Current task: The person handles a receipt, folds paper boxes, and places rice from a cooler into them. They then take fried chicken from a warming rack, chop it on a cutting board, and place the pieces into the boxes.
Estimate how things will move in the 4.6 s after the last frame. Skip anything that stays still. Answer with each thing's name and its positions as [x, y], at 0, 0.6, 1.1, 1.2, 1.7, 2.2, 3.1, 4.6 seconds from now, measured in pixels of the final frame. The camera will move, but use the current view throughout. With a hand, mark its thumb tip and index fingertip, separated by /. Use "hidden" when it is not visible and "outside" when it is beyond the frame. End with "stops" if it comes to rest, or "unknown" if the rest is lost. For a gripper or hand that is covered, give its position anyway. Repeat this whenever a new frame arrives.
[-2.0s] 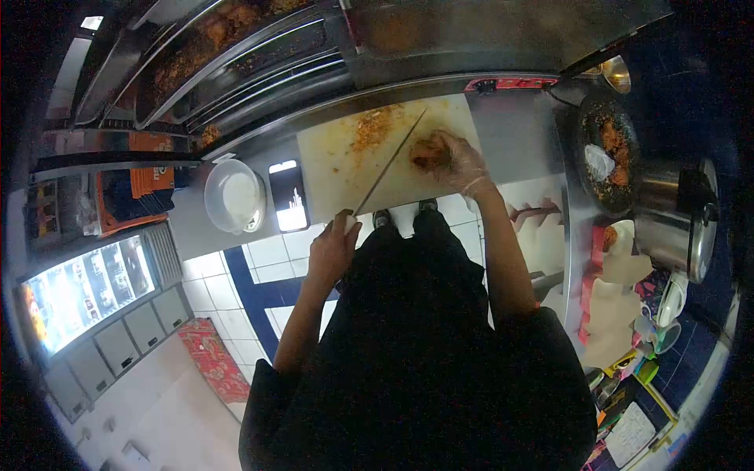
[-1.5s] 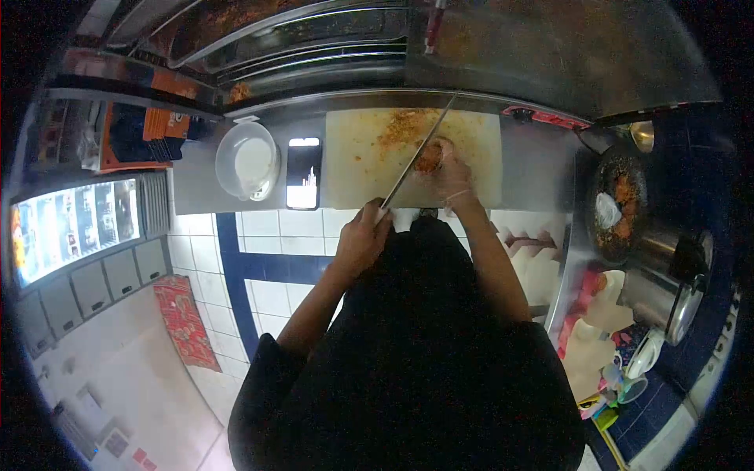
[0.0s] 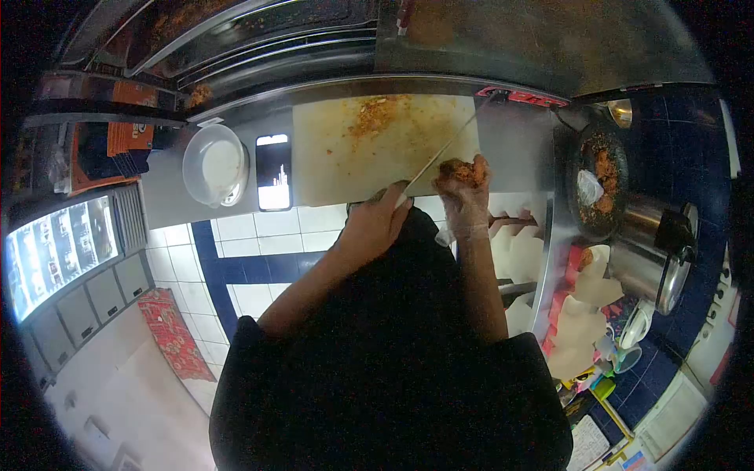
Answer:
piece of fried chicken: [461, 173] [465, 157] [460, 156] [458, 157] [457, 155] [460, 156] [462, 154] [444, 162]
left hand: [411, 210]/[408, 184] [406, 197]/[405, 175] [403, 195]/[403, 174] [403, 193]/[402, 173] [404, 190]/[402, 170] [404, 189]/[404, 168] [406, 189]/[404, 171] [397, 188]/[398, 169]
right hand: [450, 181]/[473, 154] [447, 161]/[476, 141] [451, 158]/[466, 133] [450, 161]/[466, 135] [450, 154]/[467, 132] [452, 157]/[466, 133] [455, 161]/[465, 135] [445, 165]/[442, 133]

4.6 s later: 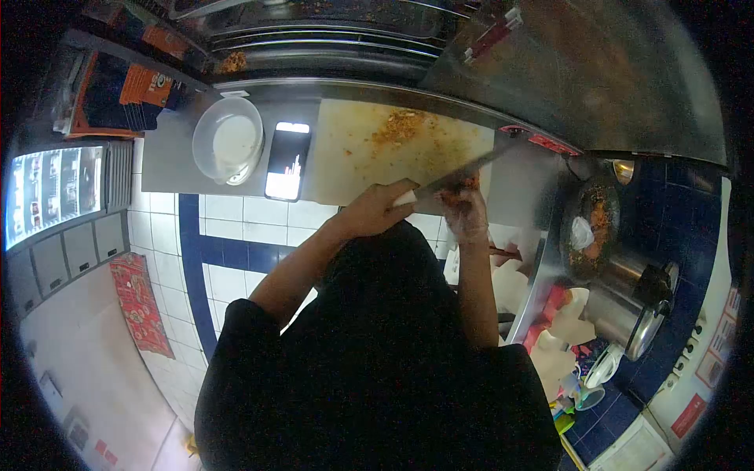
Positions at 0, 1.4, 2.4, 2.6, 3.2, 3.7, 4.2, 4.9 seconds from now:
large white-handled knife: [449, 180] [448, 184] [438, 191] [438, 184] [450, 189] [449, 199] [441, 186] [441, 190]
left hand: [415, 203]/[418, 185] [414, 211]/[413, 194] [412, 214]/[411, 196] [411, 212]/[410, 193] [414, 221]/[415, 204] [407, 229]/[412, 206] [397, 223]/[398, 202] [399, 228]/[400, 208]

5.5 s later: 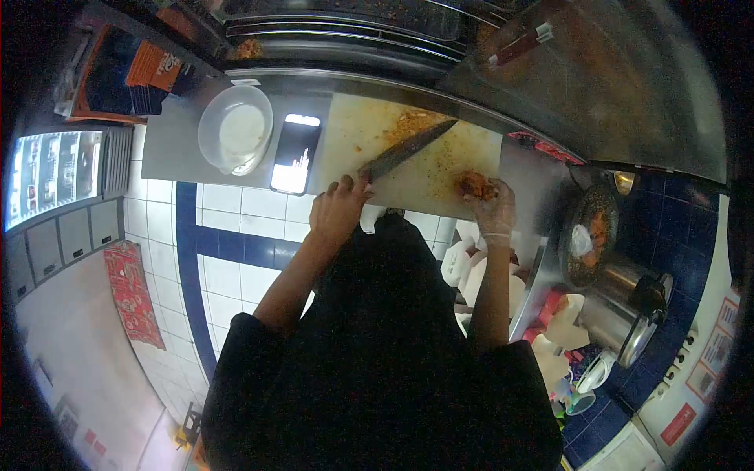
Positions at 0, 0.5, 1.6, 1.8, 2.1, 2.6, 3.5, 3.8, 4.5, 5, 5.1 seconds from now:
piece of fried chicken: [476, 186] [470, 180] [469, 178] [469, 178] [469, 176] [468, 171] [469, 176] [469, 176] [469, 176] [468, 174] [472, 182]
right hand: [468, 193]/[490, 177] [464, 186]/[478, 169] [434, 196]/[438, 182] [431, 197]/[432, 180] [456, 178]/[464, 163] [462, 174]/[466, 157] [443, 194]/[444, 177] [417, 192]/[416, 176] [411, 192]/[419, 168] [454, 176]/[477, 159] [455, 181]/[479, 164]

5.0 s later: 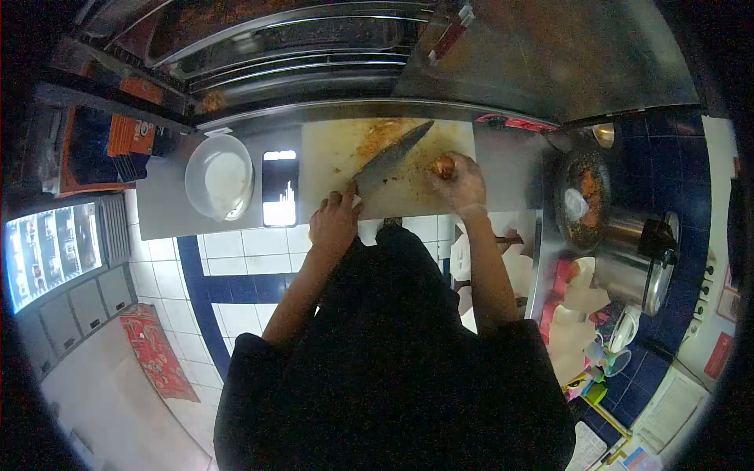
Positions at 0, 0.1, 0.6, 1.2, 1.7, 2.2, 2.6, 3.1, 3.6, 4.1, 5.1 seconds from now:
piece of fried chicken: [445, 168] [449, 175] [434, 176] [453, 170] [443, 175] stops
left hand: [361, 205]/[351, 180] [361, 205]/[351, 180] [360, 205]/[353, 179] [360, 200]/[355, 167] [358, 195]/[355, 165] [411, 210]/[403, 202] [436, 203]/[423, 195] [434, 194]/[425, 187] [429, 192]/[423, 186] stops
right hand: [432, 174]/[450, 152] [433, 179]/[452, 156] [462, 165]/[442, 153] [437, 179]/[464, 154] [427, 185]/[455, 169] [451, 171]/[455, 184] [451, 159]/[453, 156] [449, 162]/[450, 161] [448, 152]/[448, 153] [458, 157]/[455, 149] [452, 147]/[453, 147]

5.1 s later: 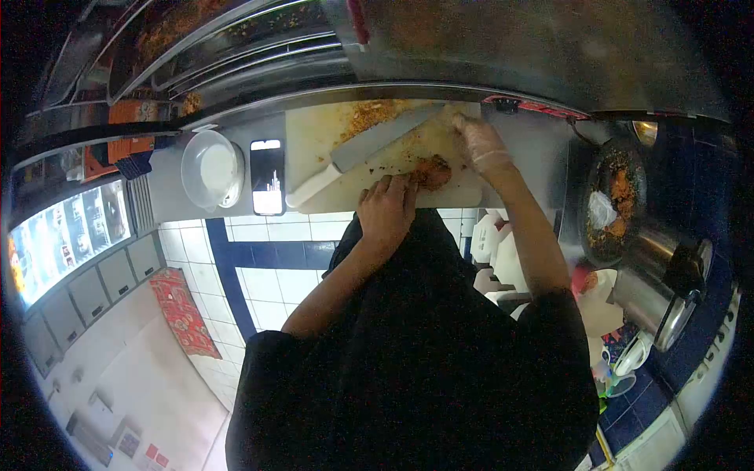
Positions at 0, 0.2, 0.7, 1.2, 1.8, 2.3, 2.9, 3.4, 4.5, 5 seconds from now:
piece of fried chicken: [431, 174] [430, 173] [428, 176] [431, 174] [430, 175] [430, 176] [430, 175] [430, 171] [523, 267] [424, 166]
left hand: [414, 184]/[404, 181] [412, 184]/[404, 181] [411, 185]/[402, 179] [412, 185]/[404, 180] [411, 185]/[404, 179] [410, 183]/[404, 178] [409, 183]/[402, 175] [348, 196]/[334, 177] [387, 227]/[393, 198] [363, 234]/[361, 221]
right hand: [450, 133]/[453, 132] [452, 145]/[450, 138] [444, 166]/[443, 155] [459, 145]/[461, 136] [433, 158]/[442, 156] [443, 157]/[448, 155] [463, 137]/[461, 127] [412, 168]/[445, 159] [499, 274]/[540, 252] [418, 179]/[433, 148]

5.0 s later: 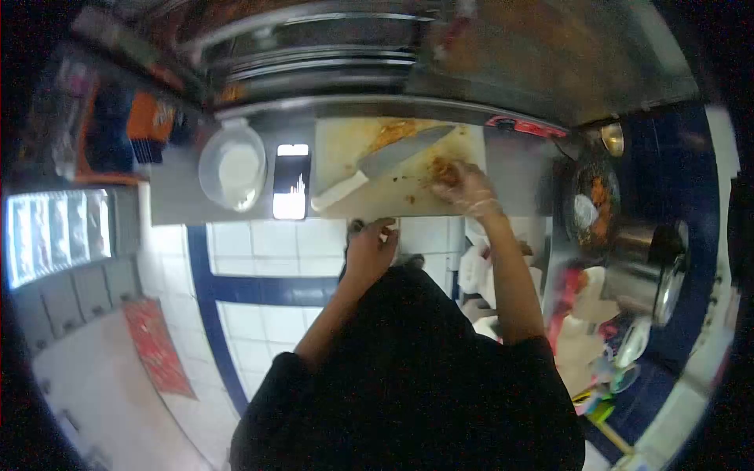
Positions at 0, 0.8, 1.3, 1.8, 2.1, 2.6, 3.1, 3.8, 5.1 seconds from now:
piece of fried chicken: [445, 173] [443, 178] [448, 180] [447, 181] [445, 179] [446, 180] [429, 173] [434, 170] [586, 354]
left hand: [396, 230]/[392, 219] [454, 200]/[447, 196] [463, 203]/[456, 194] [468, 214]/[455, 198] [462, 216]/[454, 206] [455, 219]/[450, 211] [454, 230]/[452, 217] [433, 239]/[433, 228] [485, 298]/[484, 289]
right hand: [441, 183]/[452, 158] [458, 164]/[461, 161] [464, 167]/[466, 164] [459, 172]/[462, 166] [472, 146]/[472, 142] [453, 182]/[456, 165] [429, 184]/[438, 156] [430, 191]/[425, 177] [594, 363]/[589, 343]

